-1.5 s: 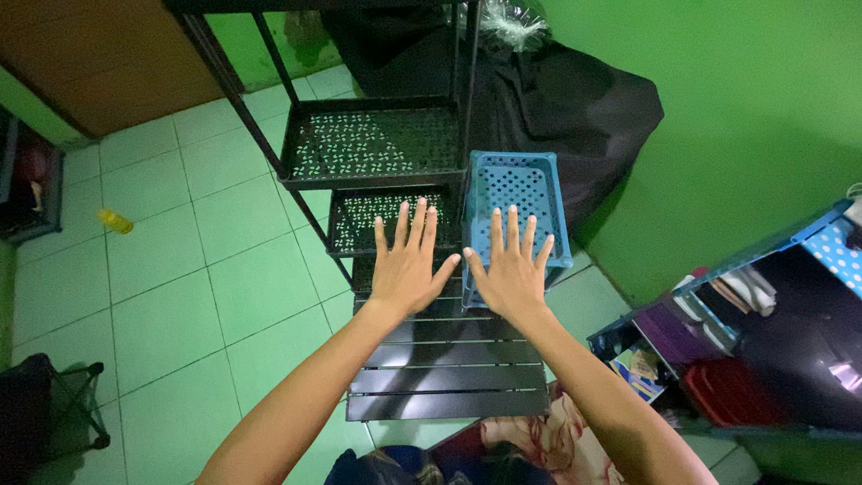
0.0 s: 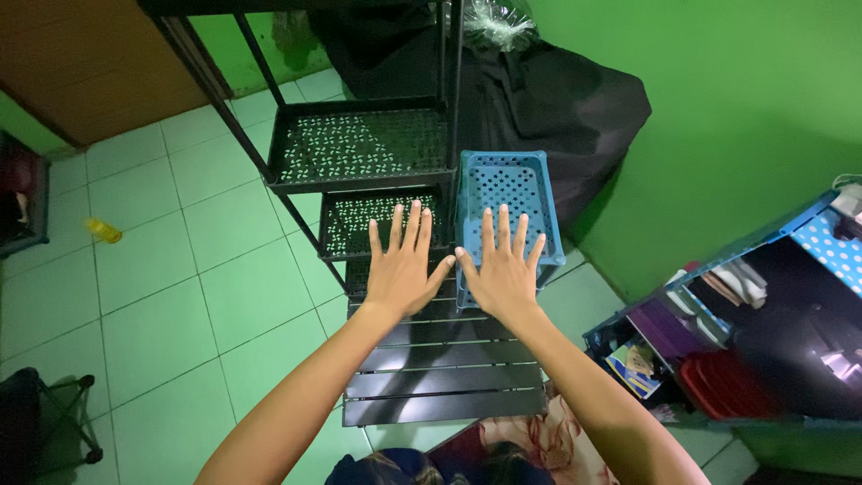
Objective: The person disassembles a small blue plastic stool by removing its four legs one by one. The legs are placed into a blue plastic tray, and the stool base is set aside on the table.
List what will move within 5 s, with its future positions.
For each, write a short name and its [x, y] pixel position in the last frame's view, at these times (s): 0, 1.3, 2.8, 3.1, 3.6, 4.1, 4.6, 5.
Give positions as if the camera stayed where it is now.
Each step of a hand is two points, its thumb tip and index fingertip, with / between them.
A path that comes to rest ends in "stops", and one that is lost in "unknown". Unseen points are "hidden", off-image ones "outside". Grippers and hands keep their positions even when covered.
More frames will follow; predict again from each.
blue plastic two-tier rack: [505, 247] [505, 247] [505, 247] [505, 247] [492, 255] [485, 253] [482, 256] [482, 261]
blue plastic stool base with star holes: [509, 202] [509, 202] [509, 202] [509, 202] [502, 213] [490, 214] [487, 220] [491, 221]
left hand: [451, 258]/[423, 209] [451, 259]/[425, 210] [452, 282]/[439, 242] [454, 280]/[444, 244] [448, 282]/[443, 251] [442, 286]/[433, 255] [440, 287]/[431, 255] [444, 257]/[448, 245]
right hand: [459, 252]/[491, 210] [465, 256]/[497, 215] [506, 265]/[564, 246] [523, 269]/[560, 253] [524, 287]/[548, 267] [520, 283]/[545, 266] [524, 287]/[539, 266] [536, 270]/[528, 259]

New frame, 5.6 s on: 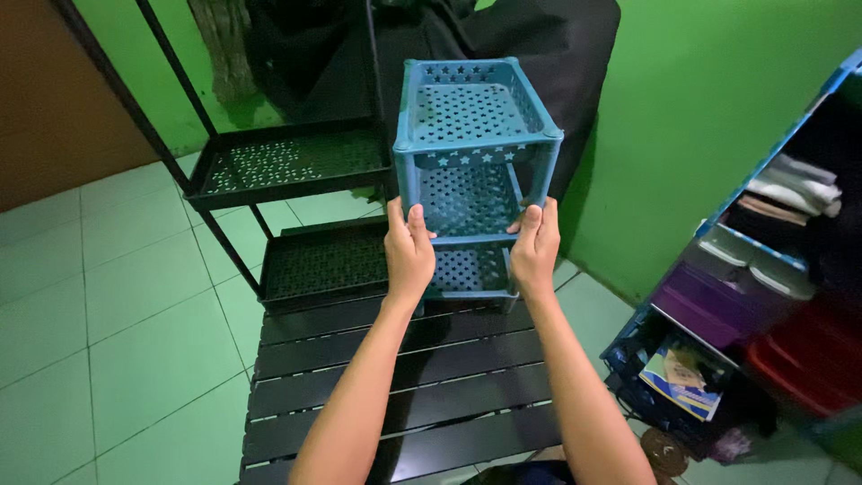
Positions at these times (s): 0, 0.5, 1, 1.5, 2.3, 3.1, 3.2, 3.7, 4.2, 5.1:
blue plastic two-tier rack: [467, 233] [470, 236] [471, 264] [475, 287] [489, 309] [496, 308] [495, 306] [496, 304] [497, 308] [491, 315]
blue plastic stool base with star holes: [471, 110] [481, 111] [500, 141] [489, 164] [500, 185] [499, 182] [501, 181] [513, 171] [511, 180] [470, 195]
blue plastic leg: hidden hidden hidden [590, 176] [635, 211] [625, 229] [625, 230] [633, 235] [630, 242] [627, 214]
left hand: [418, 206]/[417, 196] [417, 203]/[419, 203] [394, 208]/[399, 212] [360, 216]/[380, 226] [368, 210]/[373, 201] [419, 283]/[409, 251] [421, 282]/[414, 254] [419, 278]/[408, 246] [405, 278]/[394, 254] [311, 255]/[370, 243]
right hand: [533, 206]/[522, 209] [537, 213]/[524, 207] [537, 262]/[513, 246] [584, 199]/[586, 183] [617, 233]/[611, 226] [593, 185]/[582, 175] [567, 193]/[553, 194] [556, 192]/[546, 187] [565, 194]/[555, 187] [642, 198]/[636, 207]

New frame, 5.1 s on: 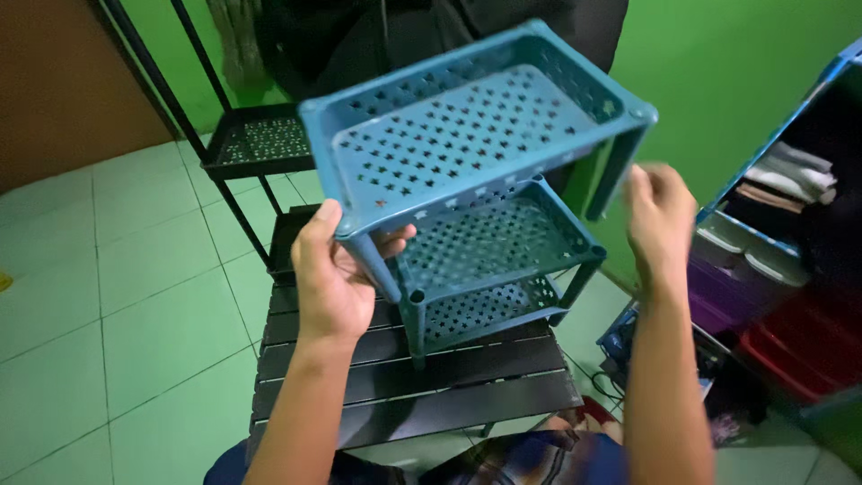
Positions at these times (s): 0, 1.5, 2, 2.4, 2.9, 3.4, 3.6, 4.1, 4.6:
blue plastic two-tier rack: [488, 267] [482, 254] [475, 249] [470, 241] [448, 189] stops
blue plastic stool base with star holes: [471, 132] [422, 148] [433, 148] [430, 156] [427, 184] [385, 205] [358, 196] [360, 261] [371, 313]
blue plastic leg: [614, 172] [562, 186] [563, 188] [550, 199] [550, 238] [524, 251] [533, 202] [528, 286] [474, 236]
left hand: [324, 205]/[377, 200] [274, 238]/[329, 213] [283, 237]/[343, 216] [302, 234]/[346, 220] [296, 248]/[340, 239] [243, 303]/[297, 272] [190, 312]/[248, 287] [194, 299]/[252, 279] [260, 301]/[274, 341]
right hand: [635, 173]/[629, 182] [522, 208]/[502, 213] [511, 173]/[492, 182] [560, 212]/[543, 216] [519, 230]/[525, 218] [580, 258]/[554, 240] [575, 251]/[557, 220] [485, 261]/[496, 227] [495, 351]/[469, 333]

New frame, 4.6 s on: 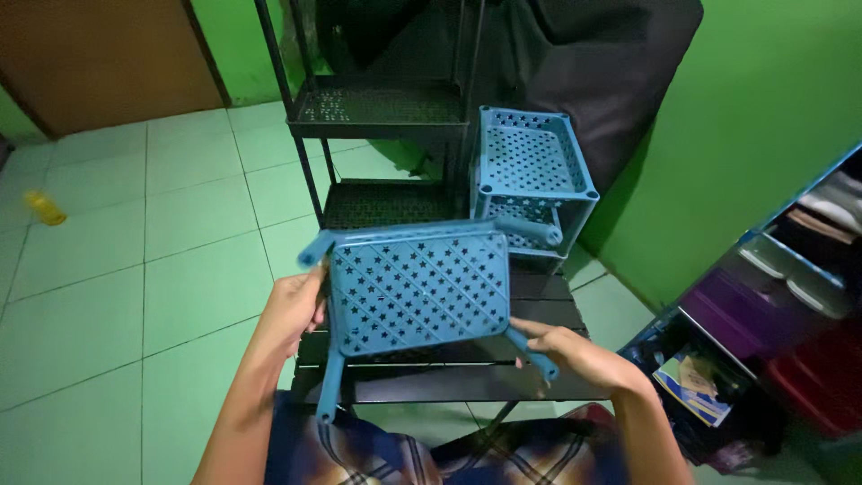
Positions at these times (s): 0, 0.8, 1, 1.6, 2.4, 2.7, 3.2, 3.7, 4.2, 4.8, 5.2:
blue plastic stool base with star holes: [420, 290] [351, 285] [370, 272] [386, 271] [382, 282] [406, 295] [404, 296] [396, 294] [392, 298] [393, 300] [389, 309]
blue plastic leg: [528, 230] [387, 181] [381, 180] [391, 187] [414, 166] [459, 190] [454, 191] [448, 193] [442, 198] [444, 198] [439, 205]
left hand: [321, 263]/[327, 302] [355, 300]/[347, 313] [398, 322]/[392, 319] [433, 355]/[417, 346] [369, 193]/[371, 182] [410, 215]/[415, 183] [410, 208]/[411, 182] [392, 182]/[405, 189] [396, 184]/[405, 193] [399, 185]/[406, 193] [394, 200]/[398, 201]
right hand: [535, 341]/[508, 323] [514, 257]/[486, 264] [549, 242]/[511, 248] [463, 281]/[487, 293] [490, 234]/[493, 232] [485, 160]/[485, 201] [455, 167]/[477, 212] [441, 166]/[475, 213] [444, 180]/[469, 213] [453, 184]/[468, 205] [435, 186]/[457, 214]

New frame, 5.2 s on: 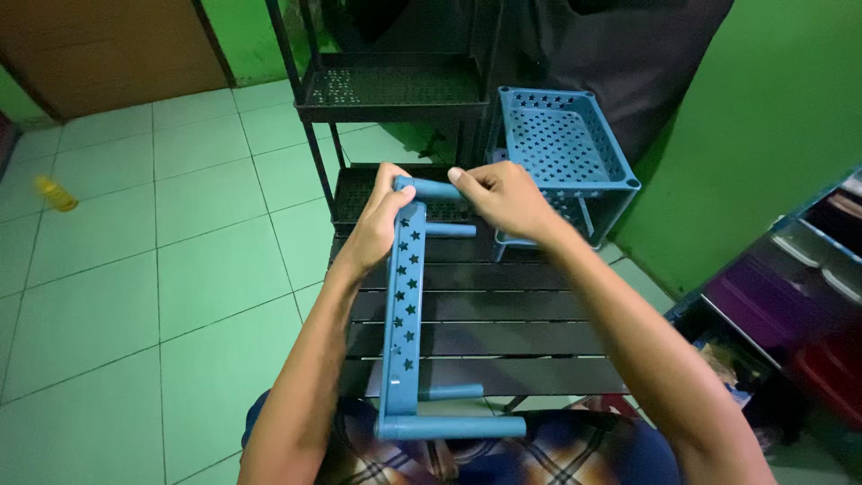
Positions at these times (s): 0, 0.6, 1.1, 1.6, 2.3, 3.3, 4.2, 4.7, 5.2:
left hand: [408, 189]/[412, 190] [408, 198]/[412, 201] [407, 196]/[411, 204] [409, 202]/[413, 208] [410, 200]/[413, 207] [402, 200]/[405, 210] [407, 196]/[411, 205] [410, 200]/[416, 208] [412, 202]/[418, 212]
right hand: [452, 173]/[474, 203] [443, 180]/[491, 221] [463, 172]/[484, 208] [453, 186]/[481, 236] [448, 201]/[478, 209] [461, 161]/[479, 227] [472, 188]/[483, 222] [472, 198]/[480, 211] [473, 206]/[479, 195]

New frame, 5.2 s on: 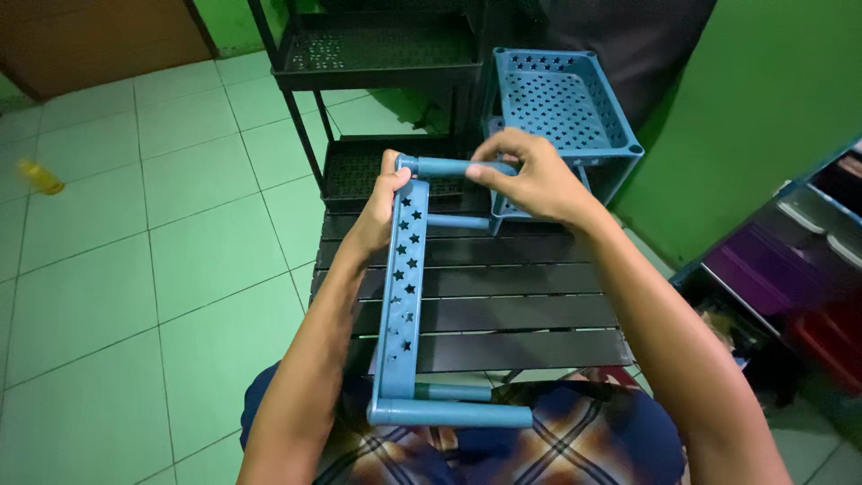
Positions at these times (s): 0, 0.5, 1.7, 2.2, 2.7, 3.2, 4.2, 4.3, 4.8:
blue plastic leg: [465, 168] [466, 167] [466, 171] [466, 174] [467, 173] [466, 175] [462, 174] [461, 174] [523, 124]
right hand: [468, 173]/[475, 162] [474, 177]/[479, 159] [474, 182]/[473, 158] [472, 176]/[471, 165] [463, 179]/[469, 166] [463, 192]/[468, 163] [453, 185]/[462, 164] [457, 189]/[468, 165] [532, 141]/[533, 120]

